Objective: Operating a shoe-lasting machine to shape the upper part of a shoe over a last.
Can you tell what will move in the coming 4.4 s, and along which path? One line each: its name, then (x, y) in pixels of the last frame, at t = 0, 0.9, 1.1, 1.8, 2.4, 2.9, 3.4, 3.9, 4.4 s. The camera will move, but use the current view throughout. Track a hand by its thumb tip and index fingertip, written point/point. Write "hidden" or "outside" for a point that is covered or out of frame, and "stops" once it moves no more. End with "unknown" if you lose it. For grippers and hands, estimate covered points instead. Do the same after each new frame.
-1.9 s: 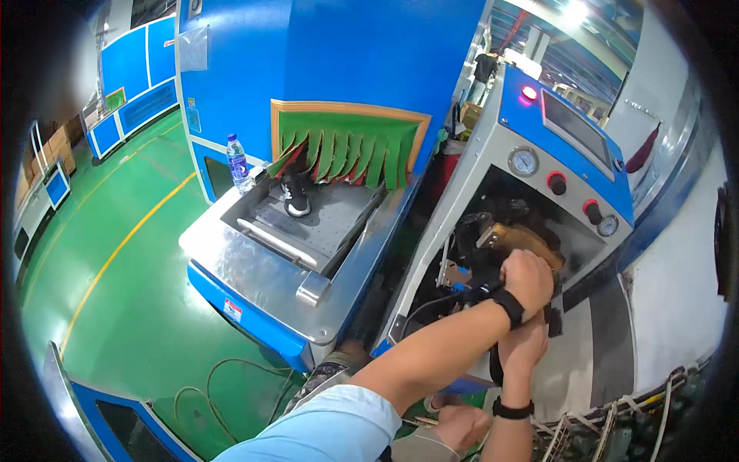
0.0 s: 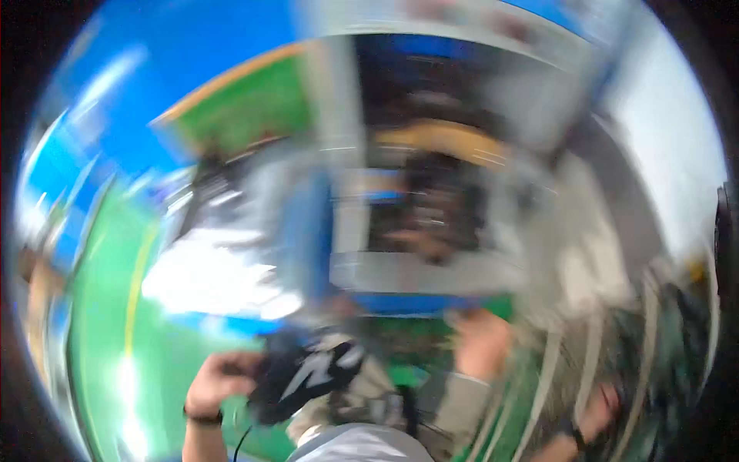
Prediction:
black sneaker with white trim: (212, 189) (212, 189) (212, 189) (270, 260) (477, 345) (486, 223) (471, 187) (456, 318) (471, 291)
green shoe last: hidden hidden hidden hidden (442, 324) (448, 212) (441, 253) (434, 287) hidden
left hand: (253, 388)/(255, 372) (126, 458)/(122, 458) (152, 287)/(142, 278) (277, 300)/(258, 265) (428, 379)/(419, 382) (430, 309)/(439, 322) (416, 250)/(424, 260) (431, 320)/(419, 310) (421, 328)/(434, 326)
right hand: (609, 391)/(614, 383) (451, 315)/(445, 319) (459, 335)/(456, 339) (362, 335)/(361, 289) (497, 342)/(482, 296) (501, 235)/(525, 165) (467, 188)/(471, 126) (479, 319)/(469, 281) (484, 300)/(505, 243)

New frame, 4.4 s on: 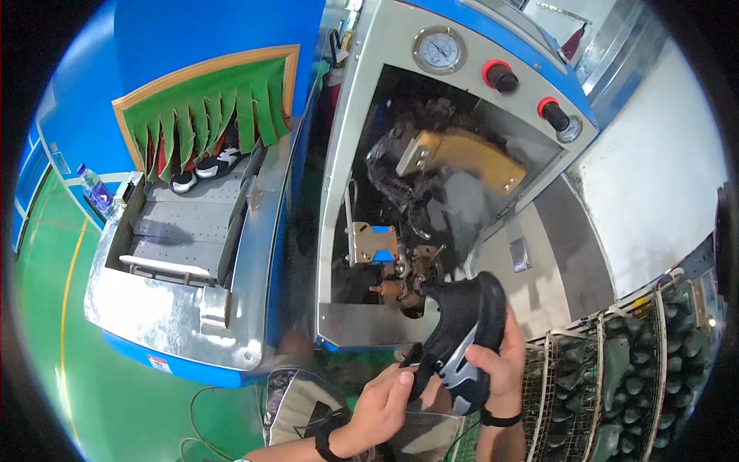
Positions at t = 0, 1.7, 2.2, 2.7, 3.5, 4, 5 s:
black sneaker with white trim: (464, 341) (432, 408) (393, 426) (347, 423) hidden hidden hidden
green shoe last: hidden (467, 274) (520, 366) hidden hidden hidden hidden
black sneaker with white trim: (217, 164) (217, 164) hidden hidden hidden (211, 164) (418, 403)
left hand: (411, 375)/(418, 370) (416, 381)/(424, 382) (369, 431)/(367, 420) (326, 444)/(311, 433) unknown
right hand: (472, 347)/(485, 293) (461, 413)/(477, 364) (529, 392)/(518, 366) (528, 413)/(528, 406) (417, 361)/(409, 350) (422, 392)/(418, 388) (409, 420)/(431, 359)

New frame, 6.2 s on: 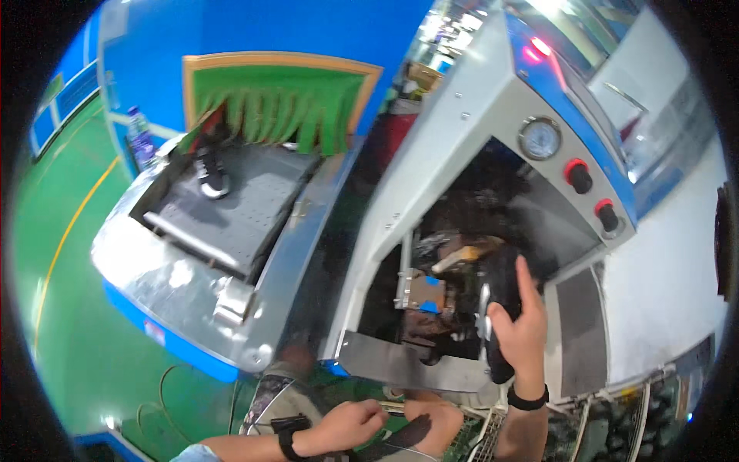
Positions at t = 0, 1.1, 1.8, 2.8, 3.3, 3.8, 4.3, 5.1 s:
black sneaker with white trim: (499, 312) (477, 361) (381, 446) (136, 263) (126, 247) stops
green shoe last: hidden (492, 306) (504, 352) hidden hidden hidden hidden hidden
black sneaker with white trim: (211, 173) (211, 173) (211, 173) (211, 173) (212, 177) (299, 293) (411, 461) (430, 442)
green shoe last: hidden hidden hidden hidden hidden hidden (381, 425) (400, 409)
left hand: (389, 414)/(378, 418) (438, 412)/(429, 413) outside/(366, 439) (115, 275)/(116, 265) (222, 168)/(197, 183) (283, 330)/(275, 302) outside/(372, 454) outside
right hand: (502, 307)/(526, 258) (461, 393)/(511, 371) (525, 399)/(504, 375) outside (455, 427)/(443, 426) (387, 405)/(392, 363) outside/(403, 445) (443, 437)/(415, 417)

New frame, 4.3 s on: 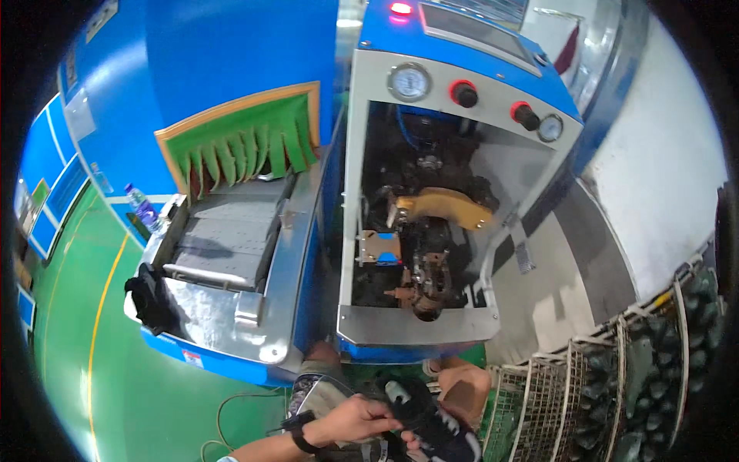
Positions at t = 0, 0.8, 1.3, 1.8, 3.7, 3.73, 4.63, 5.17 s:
black sneaker with white trim: (150, 298) (150, 298) (150, 298) (150, 298) hidden hidden (118, 408) hidden
black sneaker with white trim: (436, 424) (445, 399) (484, 274) (480, 261) (415, 438) (404, 433) (143, 408) hidden
green shoe last: (397, 393) (408, 371) hidden hidden hidden hidden hidden hidden
left hand: (398, 432)/(398, 425) (403, 435)/(399, 433) (426, 323)/(422, 338) (423, 317)/(433, 325) (373, 444)/(374, 430) (350, 439)/(352, 424) (157, 435)/(146, 435) unknown
right hand: (429, 430)/(424, 409) (455, 390)/(427, 377) (474, 263)/(482, 209) (469, 244)/(473, 203) outside outside (458, 349)/(456, 345) (427, 347)/(426, 337)

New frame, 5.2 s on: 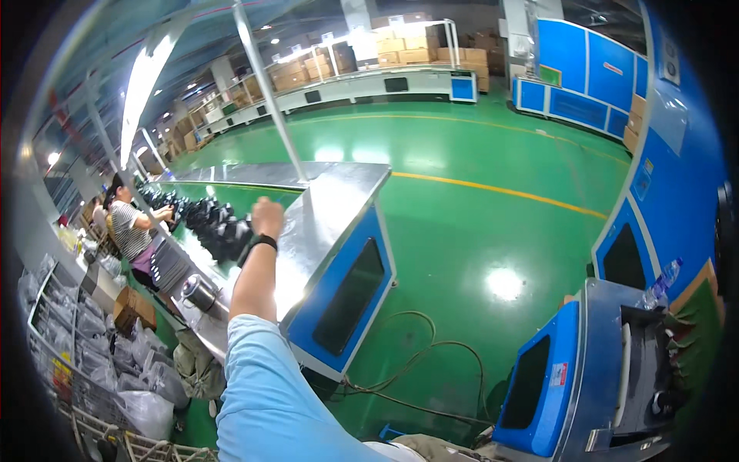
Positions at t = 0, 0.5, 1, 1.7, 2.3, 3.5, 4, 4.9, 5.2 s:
black sneaker with white trim: (667, 403) (667, 403) (660, 408) hidden hidden outside outside (639, 340) (625, 334)
left hand: (276, 207)/(270, 207) (645, 376)/(656, 361) (656, 410)/(659, 394) unknown

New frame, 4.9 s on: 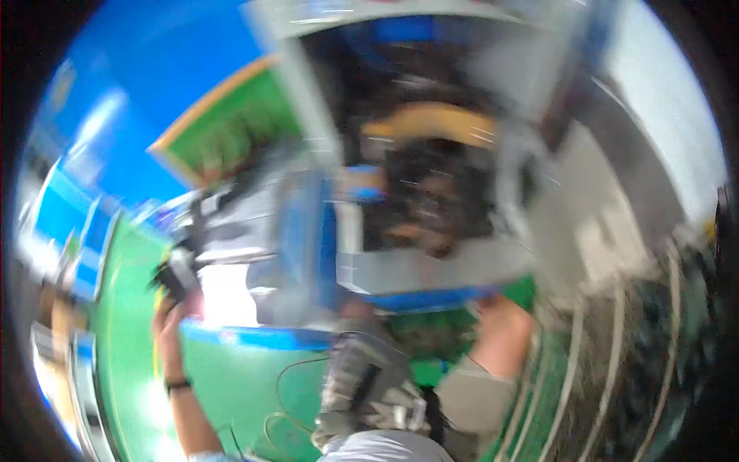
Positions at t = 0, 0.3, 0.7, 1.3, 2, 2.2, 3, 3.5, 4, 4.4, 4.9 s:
black sneaker with white trim: (220, 197) (220, 197) (234, 188) (351, 340) (489, 341) (505, 248) (487, 244) (481, 322) (516, 223) (497, 190) (492, 168)
green shoe last: hidden hidden hidden hidden (449, 317) (447, 217) (443, 209) (458, 296) (458, 193) (462, 196) (467, 200)
left hand: (176, 312)/(174, 301) (194, 298)/(182, 298) (238, 210)/(222, 209) (380, 400)/(383, 403) (424, 405)/(425, 401) (419, 341)/(417, 351) (425, 283)/(437, 289) (434, 351)/(433, 338) (467, 305)/(475, 286) (457, 258)/(469, 244) (475, 315)/(484, 319)
right hand: (605, 459)/(601, 452) (574, 349)/(568, 351) (487, 340)/(490, 327) (375, 352)/(388, 279) (504, 339)/(485, 293) (496, 255)/(521, 169) (472, 242)/(500, 174) (489, 315)/(478, 283) (485, 207)/(508, 132) (450, 170)/(456, 118) (461, 154)/(466, 93)

